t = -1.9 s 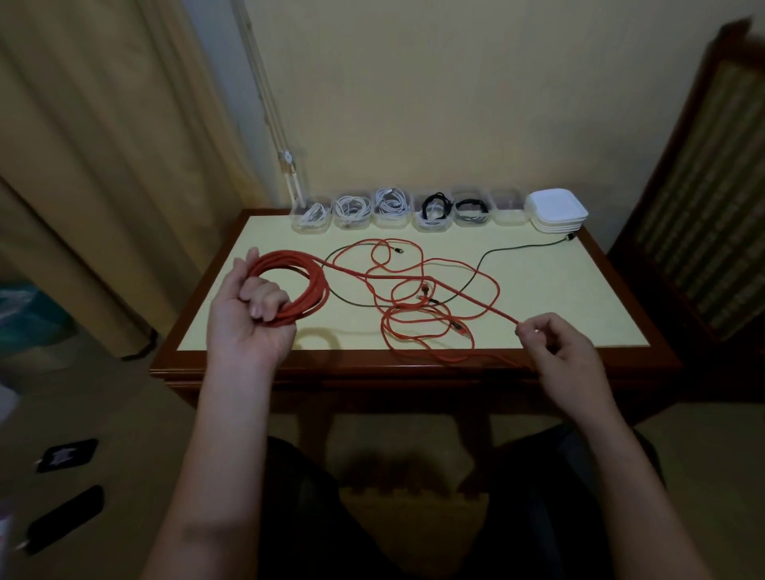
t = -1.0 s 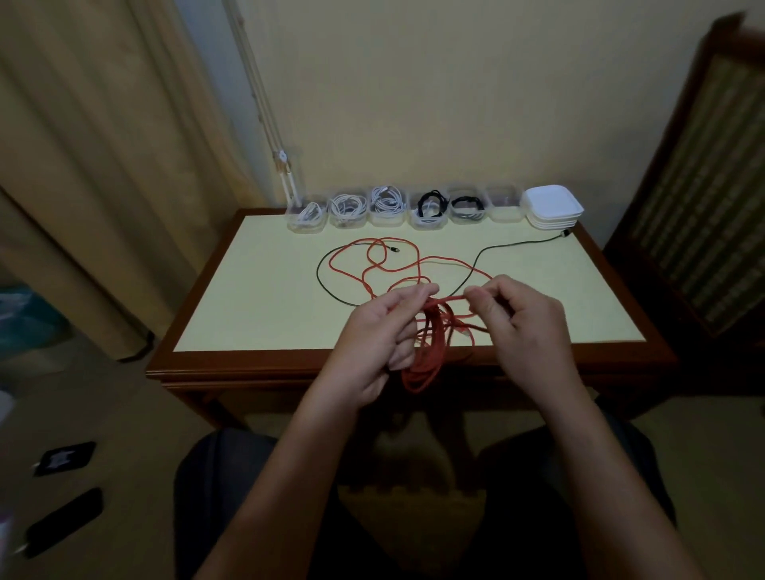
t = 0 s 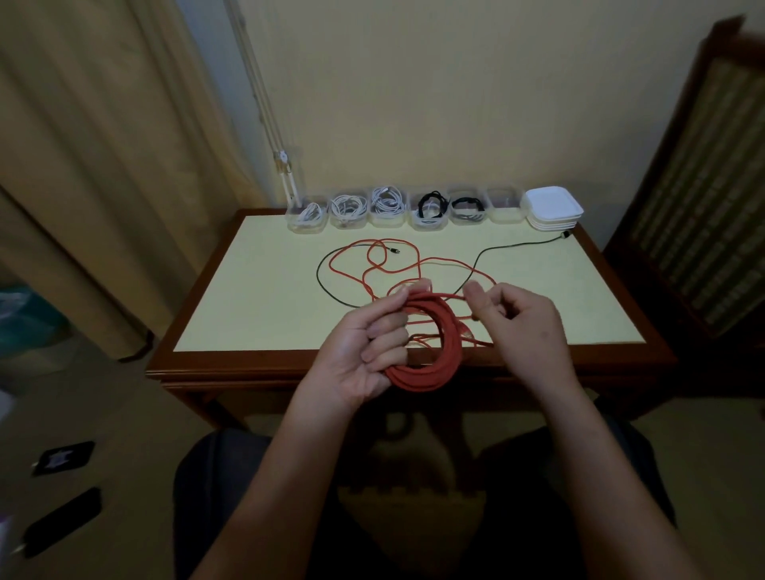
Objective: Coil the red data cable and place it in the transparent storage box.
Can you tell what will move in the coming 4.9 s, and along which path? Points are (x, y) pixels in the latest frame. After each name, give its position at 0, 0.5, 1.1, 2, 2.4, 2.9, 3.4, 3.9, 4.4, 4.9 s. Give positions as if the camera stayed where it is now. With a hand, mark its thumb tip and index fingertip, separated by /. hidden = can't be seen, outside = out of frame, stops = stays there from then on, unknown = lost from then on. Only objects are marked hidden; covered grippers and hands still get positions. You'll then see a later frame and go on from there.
thick red data cable: (429, 342) (338, 289) (324, 287) (378, 333) (384, 321) (386, 304) (394, 314) (381, 293) (379, 297) (424, 357)
left hand: (412, 295)/(437, 289) (308, 253)/(331, 244) (275, 263)/(298, 250) (372, 298)/(376, 286) (364, 281)/(379, 269) (372, 269)/(373, 254) (387, 289)/(394, 277) (346, 254)/(375, 244) (385, 279)/(380, 257) (420, 293)/(441, 302)
right hand: (467, 285)/(481, 322) (477, 325)/(481, 337) (483, 329)/(481, 347) (451, 301)/(438, 347) (513, 303)/(497, 315) (396, 362)/(416, 387) (454, 294)/(439, 352) (448, 324)/(451, 341) (406, 338)/(408, 346) (437, 285)/(418, 304)

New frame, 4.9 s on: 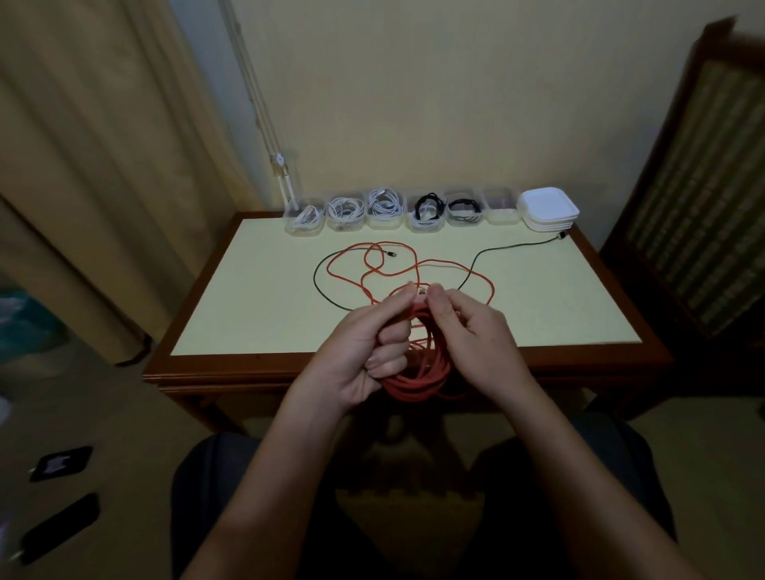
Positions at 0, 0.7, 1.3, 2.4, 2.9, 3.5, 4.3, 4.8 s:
thick red data cable: (421, 359) (349, 309) (337, 281) (362, 276) (381, 287) (362, 287) (432, 358) (434, 360)
left hand: (415, 295)/(437, 304) (315, 270)/(333, 266) (301, 249)/(309, 253) (316, 231)/(317, 248) (327, 241)/(319, 274) (344, 257)/(345, 235) (429, 289)/(457, 285) (445, 302)/(459, 274)
right hand: (433, 287)/(414, 306) (431, 336)/(429, 353) (465, 147)/(442, 145) (453, 326)/(451, 327) (489, 304)/(483, 312) (441, 358)/(440, 362) (451, 291)/(427, 309) (456, 290)/(455, 340)

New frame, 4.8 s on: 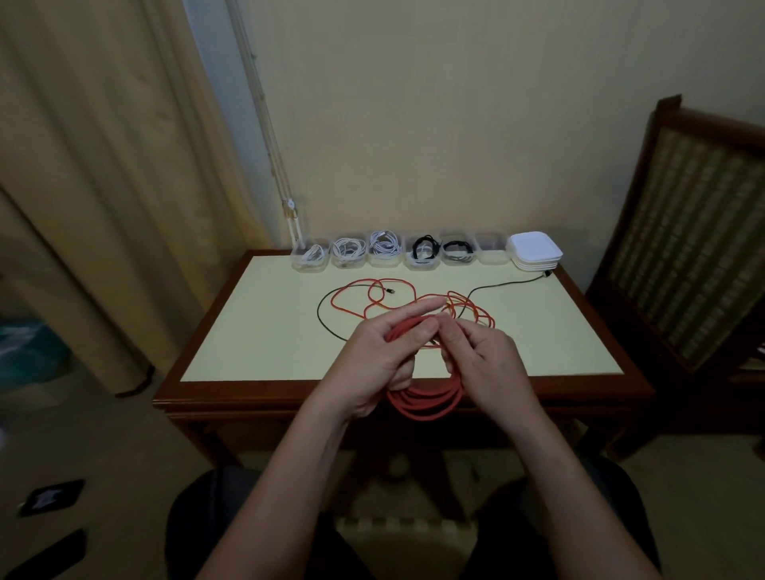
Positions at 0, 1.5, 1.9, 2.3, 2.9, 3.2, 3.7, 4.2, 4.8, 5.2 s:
thick red data cable: (426, 375) (419, 344) (413, 344) (413, 343) (368, 319) (381, 317) (394, 317) (394, 317) (400, 325) (413, 369)
left hand: (434, 325)/(446, 302) (394, 301)/(407, 295) (390, 300)/(402, 297) (391, 291)/(402, 295) (340, 266)/(350, 274) (345, 271)/(334, 293) (356, 275)/(343, 306) (362, 274)/(355, 292) (370, 285)/(369, 286) (396, 332)/(406, 330)
right hand: (444, 315)/(443, 358) (467, 342)/(465, 341) (444, 336)/(415, 336) (410, 362)/(405, 350) (501, 353)/(488, 360) (504, 351)/(500, 347) (435, 362)/(434, 355) (409, 345)/(405, 334) (429, 326)/(396, 329) (412, 357)/(413, 378)

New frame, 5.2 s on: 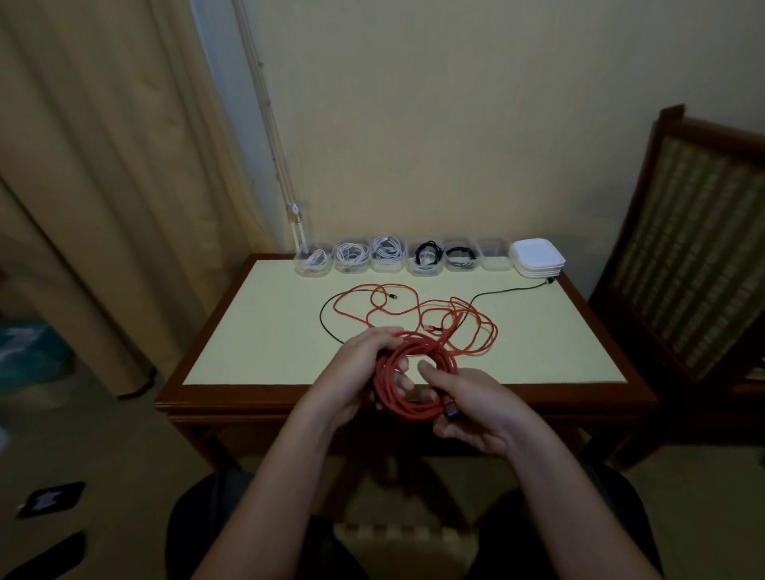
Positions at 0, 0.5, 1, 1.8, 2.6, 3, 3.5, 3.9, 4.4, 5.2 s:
thick red data cable: (416, 375) (408, 372) (391, 340) (411, 331) (424, 365) (418, 371) (390, 353) (414, 339) (419, 342) (455, 344)
left hand: (399, 338)/(409, 336) (382, 324)/(403, 330) (363, 287)/(380, 295) (371, 291)/(390, 298) (402, 317)/(416, 333) (384, 303)/(411, 330) (354, 307)/(369, 318) (394, 290)/(391, 307) (398, 299)/(399, 311) (423, 324)/(422, 340)
right hand: (414, 363)/(415, 384) (420, 372)/(421, 379) (497, 341)/(487, 366) (445, 354)/(443, 351) (423, 355)/(413, 364) (422, 366)/(433, 388) (437, 360)/(470, 413) (465, 347)/(455, 381) (453, 353)/(447, 341) (472, 342)/(473, 337)

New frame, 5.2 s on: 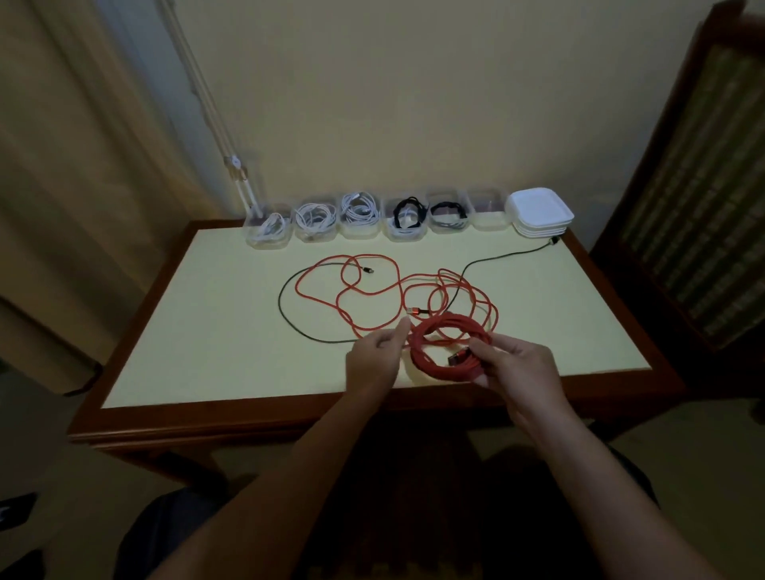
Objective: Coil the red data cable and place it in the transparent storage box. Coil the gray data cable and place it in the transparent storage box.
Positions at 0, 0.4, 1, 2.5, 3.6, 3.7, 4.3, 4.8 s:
thick red data cable: (448, 347) (465, 257) (450, 203) (446, 198) (440, 206) (441, 207) (446, 212) (446, 212)
left hand: (406, 319)/(405, 336) (386, 302)/(356, 274) (392, 298)/(370, 282) (389, 301)/(371, 287) (388, 303)/(371, 288) (388, 304)/(372, 288) (388, 304)/(372, 288) (385, 298)/(370, 284)
right hand: (471, 344)/(471, 335) (482, 253)/(483, 238) (466, 191)/(461, 188) (462, 183)/(461, 176) (431, 206)/(431, 205) (432, 207)/(431, 204) (391, 219)/(397, 207) (400, 227)/(404, 204)

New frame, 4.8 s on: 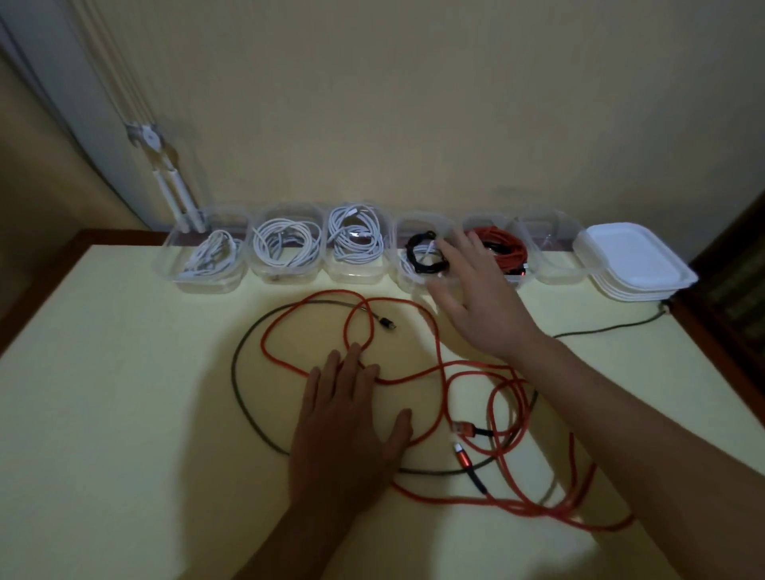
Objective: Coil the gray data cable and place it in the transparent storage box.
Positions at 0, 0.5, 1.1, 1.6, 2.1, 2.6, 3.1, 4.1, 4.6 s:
gray data cable: (418, 472) (418, 472) (370, 478) (379, 306) outside hidden hidden hidden hidden
left hand: (404, 413)/(374, 372) (345, 397)/(339, 366) (337, 477)/(334, 472) (325, 268)/(333, 279) unknown
right hand: (433, 281)/(439, 239) (475, 441)/(488, 379) (460, 497)/(450, 445) (444, 455)/(448, 393) (508, 153)/(460, 245) outside/(705, 234) unknown

